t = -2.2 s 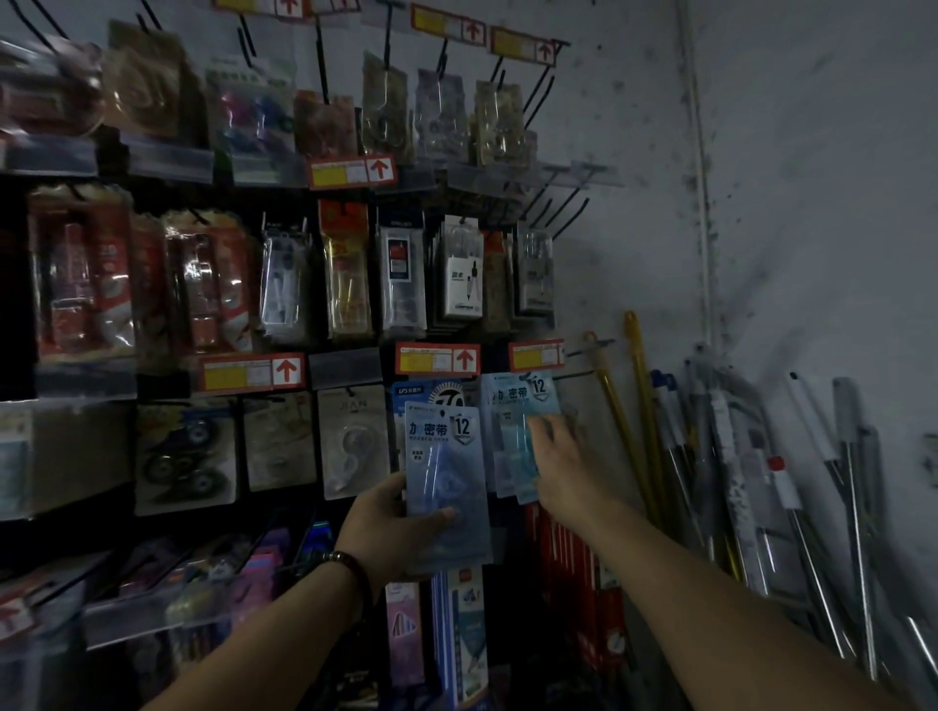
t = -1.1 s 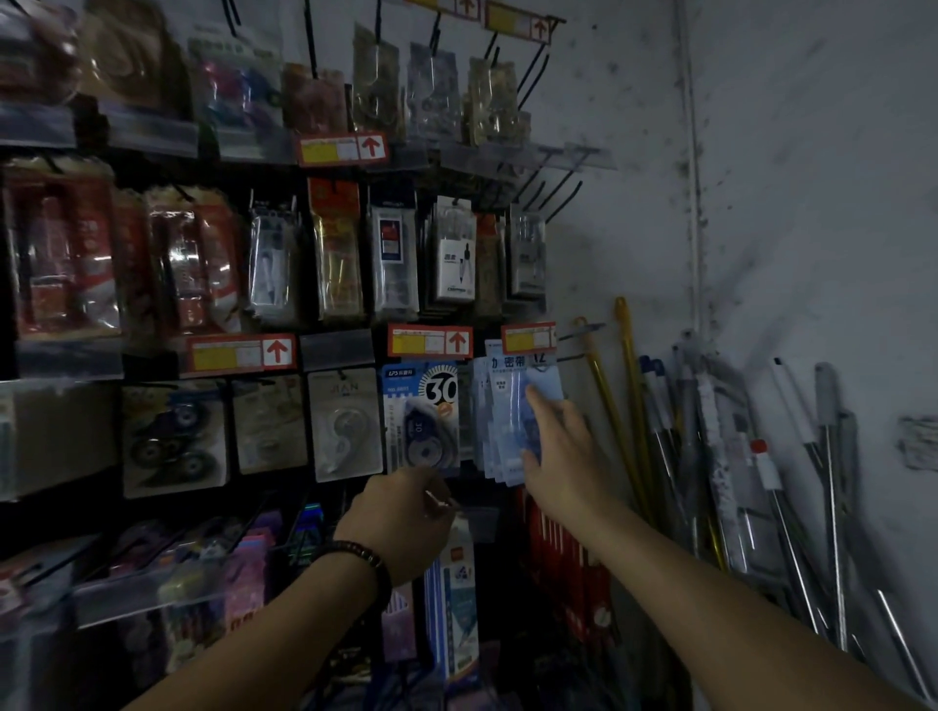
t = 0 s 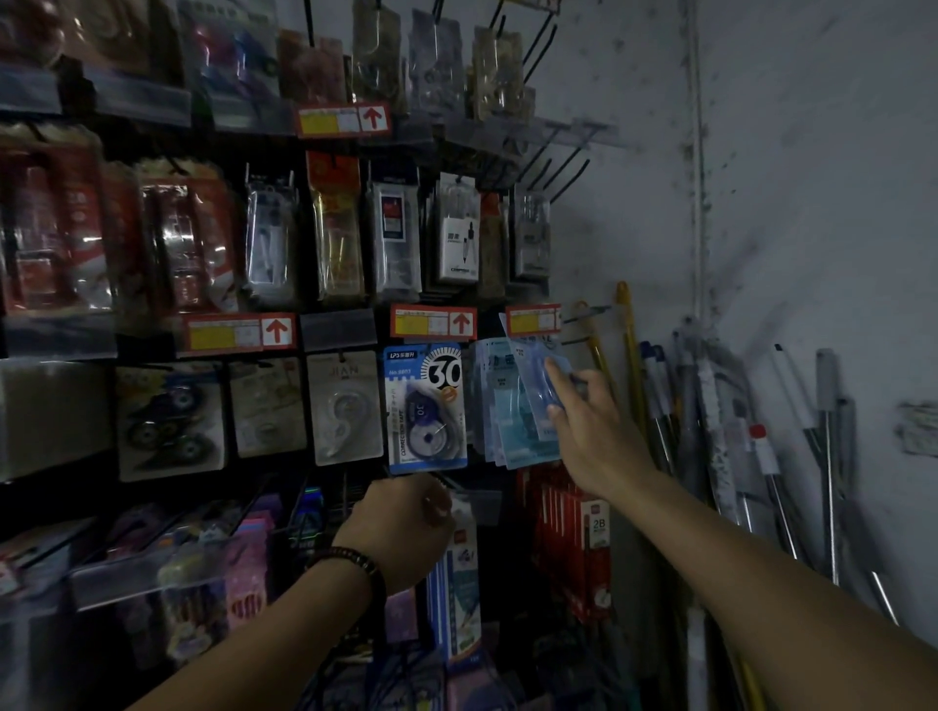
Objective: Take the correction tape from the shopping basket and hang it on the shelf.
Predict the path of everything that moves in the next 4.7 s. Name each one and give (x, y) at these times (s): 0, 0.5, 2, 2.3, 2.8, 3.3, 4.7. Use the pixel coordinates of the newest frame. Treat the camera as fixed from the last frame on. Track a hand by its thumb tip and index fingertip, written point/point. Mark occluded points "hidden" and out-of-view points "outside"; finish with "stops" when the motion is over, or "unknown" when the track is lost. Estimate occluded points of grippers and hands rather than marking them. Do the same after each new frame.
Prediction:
left hand: (448, 510)/(449, 503) (456, 521)/(452, 514) outside outside outside outside outside
right hand: (551, 400)/(557, 352) (554, 410)/(557, 365) outside outside outside outside outside

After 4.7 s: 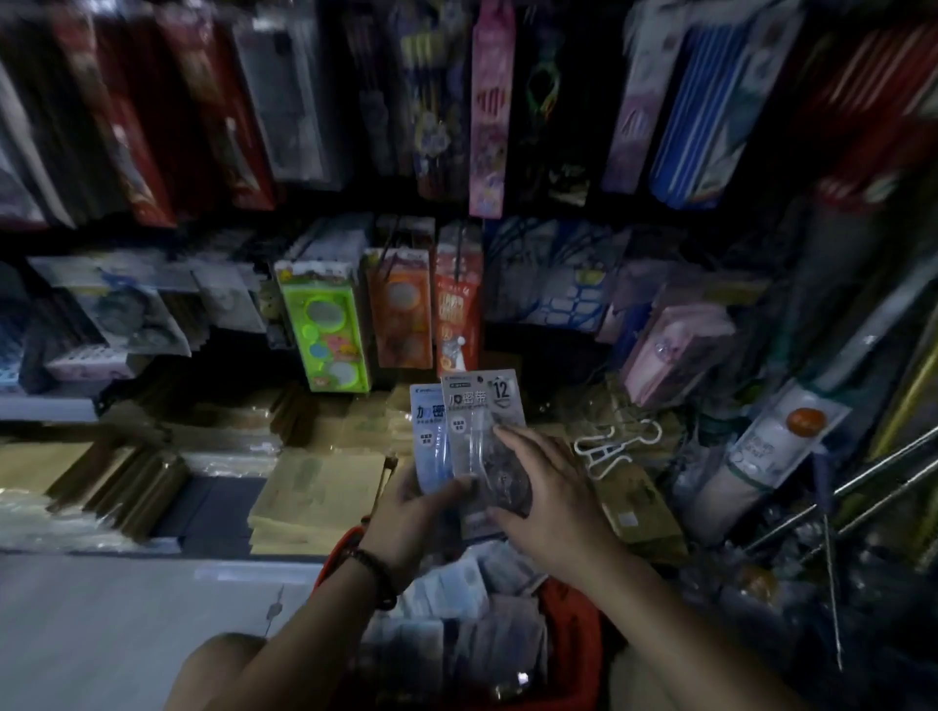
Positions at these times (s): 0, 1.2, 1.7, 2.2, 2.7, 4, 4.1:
grey correction tape pack marked 12: (487, 452) outside outside outside outside hidden hidden
light blue correction tape pack marked 12: (431, 447) outside outside outside outside outside outside
left hand: (466, 487)/(460, 462) outside outside outside outside outside outside
right hand: (488, 507)/(499, 421) outside outside outside outside outside outside

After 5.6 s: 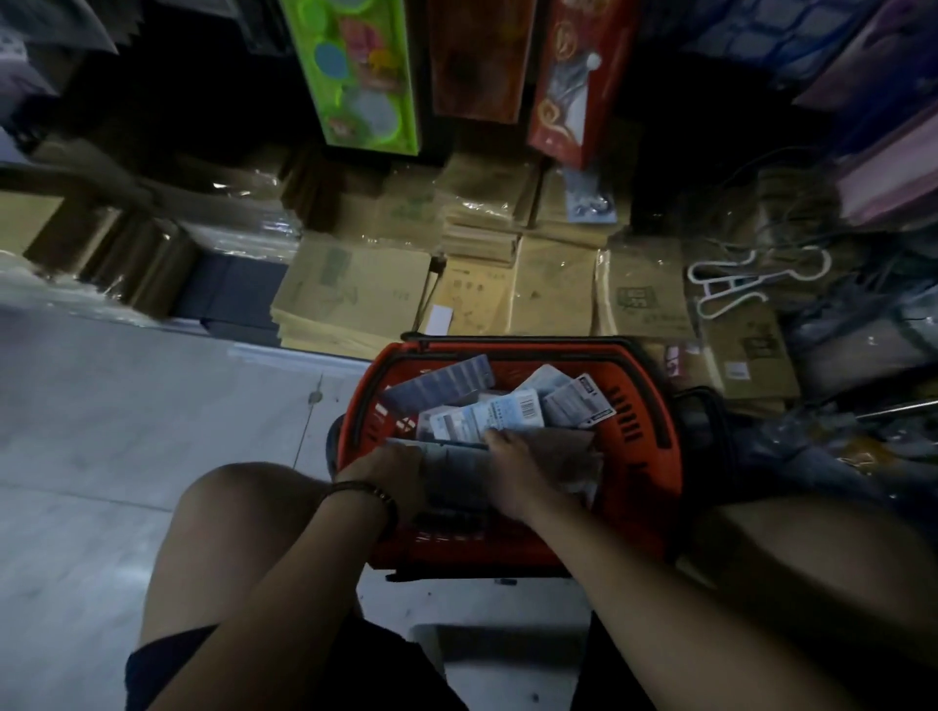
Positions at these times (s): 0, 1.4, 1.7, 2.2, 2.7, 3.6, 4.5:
dark blue correction tape pack marked 30: hidden (469, 447) (493, 413) (671, 261) hidden hidden hidden
blue and grey correction tape pack marked 30: hidden hidden (458, 398) (517, 221) hidden hidden hidden
left hand: (422, 468)/(419, 456) (467, 472)/(442, 466) (482, 389)/(496, 396) (583, 284)/(596, 232) unknown
right hand: (479, 476)/(483, 440) (496, 440)/(508, 410) (490, 433)/(504, 387) (619, 425)/(679, 218) unknown

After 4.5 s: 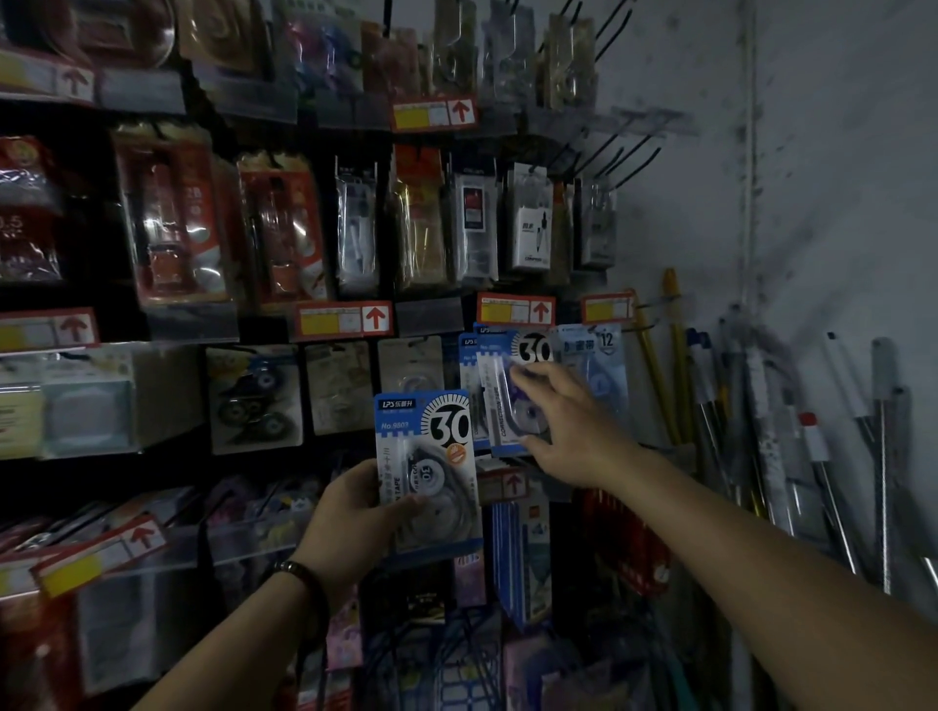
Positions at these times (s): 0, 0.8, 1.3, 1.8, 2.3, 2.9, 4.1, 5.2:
dark blue correction tape pack marked 30: (517, 393) (495, 387) (506, 382) hidden hidden hidden hidden hidden
blue and grey correction tape pack marked 30: (428, 475) (425, 467) (465, 442) (511, 398) (505, 397) (502, 388) stops
left hand: (422, 497)/(421, 469) (422, 486)/(421, 461) (468, 461)/(467, 443) (454, 478)/(452, 463) (452, 491)/(450, 481) (408, 600)/(403, 592) outside outside
right hand: (519, 435)/(518, 358) (501, 428)/(495, 378) (468, 496)/(469, 406) (502, 440)/(513, 372) (502, 428)/(506, 363) (494, 467)/(496, 436) outside outside

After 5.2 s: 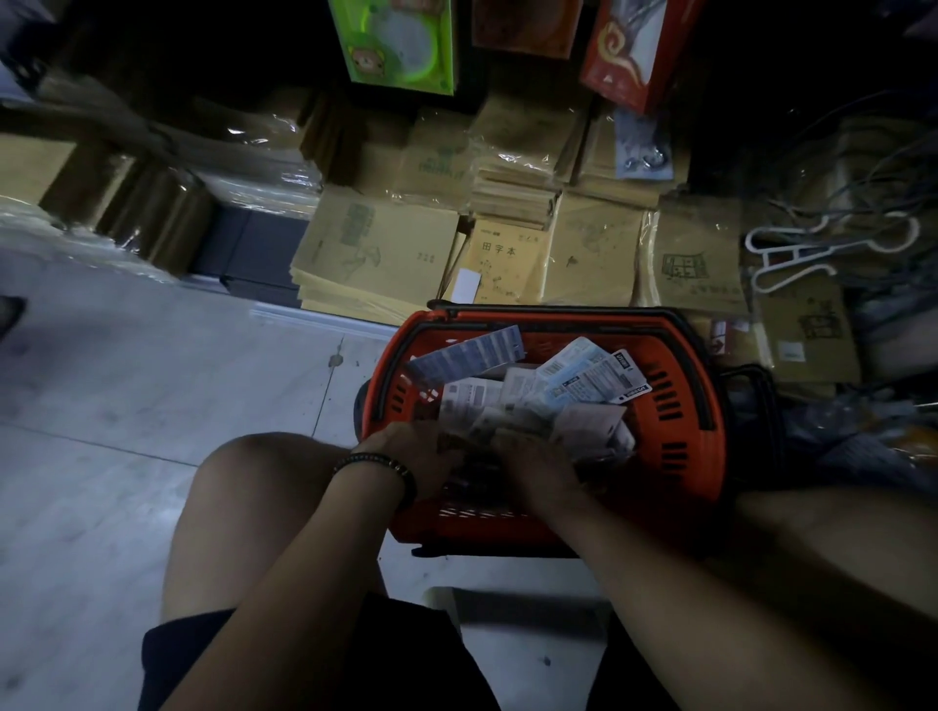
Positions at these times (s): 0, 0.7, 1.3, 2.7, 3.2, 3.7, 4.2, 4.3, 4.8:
blue and grey correction tape pack marked 30: hidden (484, 379) (435, 362) outside hidden hidden hidden hidden hidden
left hand: (460, 445)/(448, 447) (503, 417)/(481, 386) (443, 385)/(425, 365) (668, 256)/(618, 113) unknown
right hand: (495, 467)/(491, 449) (548, 402)/(536, 388) (517, 466)/(507, 464) (879, 268)/outside unknown

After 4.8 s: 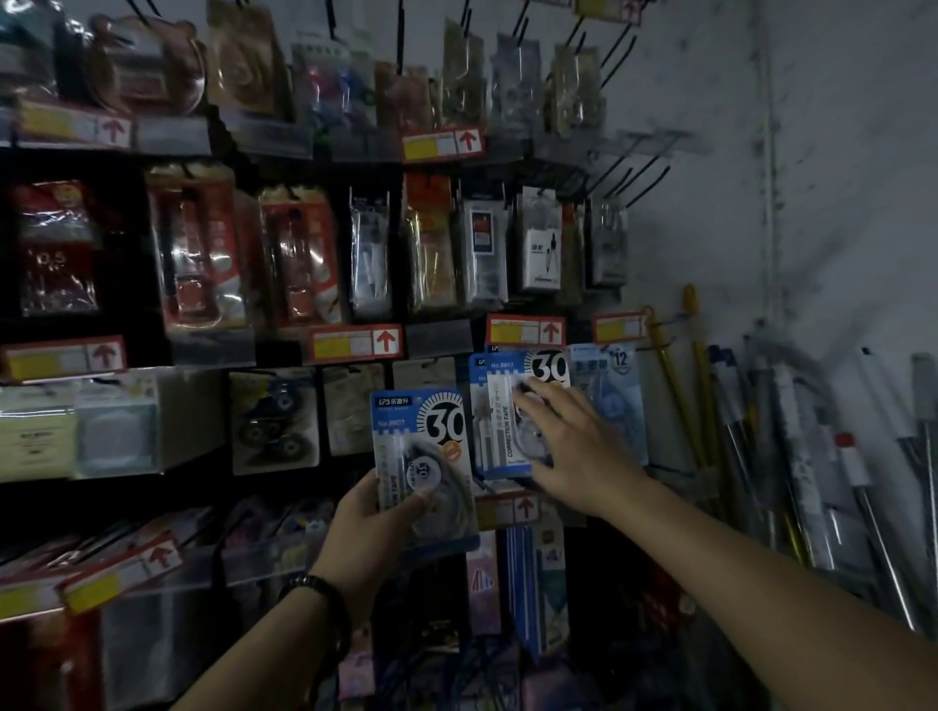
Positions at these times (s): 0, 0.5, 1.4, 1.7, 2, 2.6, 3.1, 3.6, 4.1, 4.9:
blue and grey correction tape pack marked 30: (424, 472) (422, 476) (464, 463) (503, 444) (523, 423) (517, 412) (511, 414) (505, 428) hidden hidden
blue and grey correction tape pack marked 30: (526, 412) (519, 413) (528, 392) (528, 392) hidden hidden hidden hidden hidden hidden
left hand: (429, 493)/(430, 469) (428, 492)/(429, 472) (474, 486)/(468, 460) (474, 485)/(462, 470) (457, 511)/(452, 501) (448, 530)/(444, 534) (448, 548)/(446, 557) outside outside outside
right hand: (531, 456)/(517, 380) (530, 457)/(515, 379) (473, 534)/(467, 432) (497, 498)/(503, 411) (519, 475)/(528, 399) (519, 451)/(524, 381) (529, 456)/(522, 387) (501, 543)/(499, 514) outside outside

